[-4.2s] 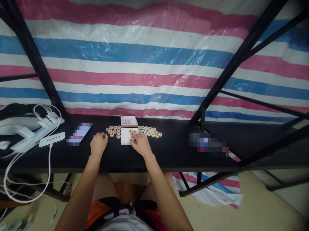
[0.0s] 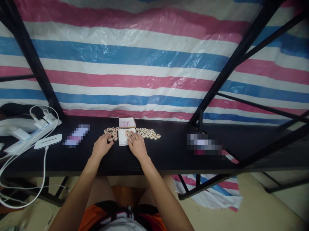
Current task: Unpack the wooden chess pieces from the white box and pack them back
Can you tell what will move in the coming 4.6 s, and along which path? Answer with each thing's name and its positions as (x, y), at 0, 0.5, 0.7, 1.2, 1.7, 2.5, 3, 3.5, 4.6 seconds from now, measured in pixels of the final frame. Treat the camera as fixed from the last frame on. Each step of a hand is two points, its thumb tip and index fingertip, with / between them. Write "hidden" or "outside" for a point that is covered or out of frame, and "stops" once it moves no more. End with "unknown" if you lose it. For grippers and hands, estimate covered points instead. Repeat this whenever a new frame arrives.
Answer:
round wooden chess piece, red character: hidden hidden hidden hidden (120, 143) (110, 141) (107, 141) hidden hidden
left hand: (112, 141)/(111, 140) (113, 139)/(114, 139) (113, 139)/(113, 136) (120, 145)/(120, 145) (119, 143)/(121, 138) (113, 144)/(115, 140) (110, 143)/(111, 142) (122, 149)/(122, 147) (121, 146)/(125, 142)
right hand: (129, 140)/(128, 137) (129, 140)/(129, 141) (126, 141)/(127, 142) (125, 143)/(125, 144) (122, 146)/(120, 146) (128, 142)/(126, 143) (126, 142)/(125, 140) (125, 143)/(125, 142) (125, 151)/(119, 146)

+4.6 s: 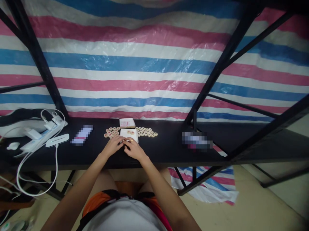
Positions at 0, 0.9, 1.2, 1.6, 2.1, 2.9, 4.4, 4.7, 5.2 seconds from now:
round wooden chess piece, red character: (123, 141) (114, 139) hidden hidden hidden hidden hidden hidden hidden
round wooden chess piece, red character: hidden hidden hidden (129, 134) (124, 133) (116, 140) hidden hidden hidden
left hand: (123, 143)/(126, 140) (116, 143)/(116, 143) (117, 144)/(119, 141) (121, 147)/(124, 144) (117, 145)/(119, 143) (117, 145)/(120, 142) (120, 148)/(122, 141) stops
right hand: (126, 147)/(121, 143) (127, 144)/(127, 145) (129, 141)/(128, 140) (130, 134)/(130, 133) (125, 136)/(125, 134) (129, 141)/(129, 139) (135, 147)/(135, 140) stops

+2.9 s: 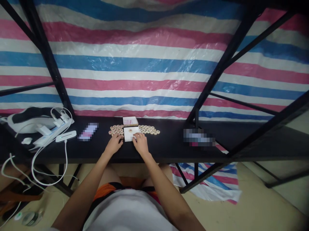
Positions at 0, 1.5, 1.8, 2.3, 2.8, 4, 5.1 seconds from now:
round wooden chess piece, red character: (131, 131) (131, 131) (131, 131) (131, 131) (131, 131) (131, 128) (122, 131)
left hand: (122, 141)/(124, 138) (124, 143)/(126, 138) (124, 143)/(127, 137) (124, 143)/(126, 138) (124, 143)/(127, 138) (107, 137)/(109, 137) (115, 138)/(116, 139)
right hand: (133, 138)/(132, 135) (138, 143)/(138, 136) (137, 142)/(138, 136) (137, 142)/(138, 136) (136, 142)/(137, 137) (131, 133)/(129, 131) (123, 134)/(121, 131)

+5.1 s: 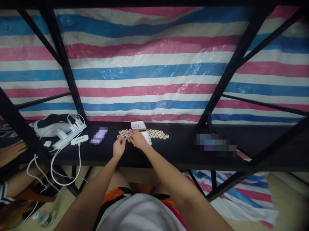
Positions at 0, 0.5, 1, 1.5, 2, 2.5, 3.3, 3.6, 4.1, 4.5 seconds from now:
folded red-lined paper chessboard: (138, 126) (138, 126) (138, 126) (138, 126) (138, 126) (137, 126) (141, 131) (141, 135) (142, 137) (143, 138)
left hand: (124, 141)/(125, 142) (122, 142)/(123, 141) (133, 148)/(136, 143) (133, 147)/(136, 142) (133, 149)/(136, 144) stops
right hand: (132, 137)/(130, 135) (156, 142)/(154, 141) (157, 142)/(157, 137) (161, 140)/(162, 136) (153, 135)/(151, 133) (137, 127)/(139, 125) (141, 126)/(140, 128) (143, 127)/(141, 127) (141, 141)/(140, 140) (147, 135)/(145, 138)

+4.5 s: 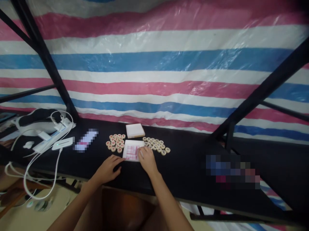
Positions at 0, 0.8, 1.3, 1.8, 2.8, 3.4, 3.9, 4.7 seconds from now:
round wooden chess piece, dark character: (164, 153) (164, 153) (162, 155) (141, 155) stops
round wooden chess piece, dark character: (168, 150) (168, 150) (168, 150) (168, 150) (168, 150) (168, 150) (166, 153) (134, 157)
right hand: (139, 150)/(137, 151) (165, 158)/(166, 151) (162, 157)/(163, 155) (141, 158)/(139, 156) (136, 160)/(138, 157) (155, 155)/(155, 149) (166, 156)/(166, 153) (133, 158)/(133, 160)

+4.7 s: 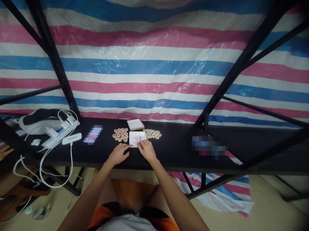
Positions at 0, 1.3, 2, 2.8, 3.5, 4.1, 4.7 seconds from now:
round wooden chess piece, dark character: hidden (158, 140) (136, 144) (139, 144) stops
round wooden chess piece, dark character: hidden hidden hidden (154, 139) (133, 143) (133, 143) (135, 144)
right hand: (140, 144)/(139, 146) (158, 141)/(158, 140) (136, 145)/(135, 146) (154, 141)/(154, 139) (132, 144)/(131, 144) (133, 142)/(133, 145) (153, 141)/(153, 139)

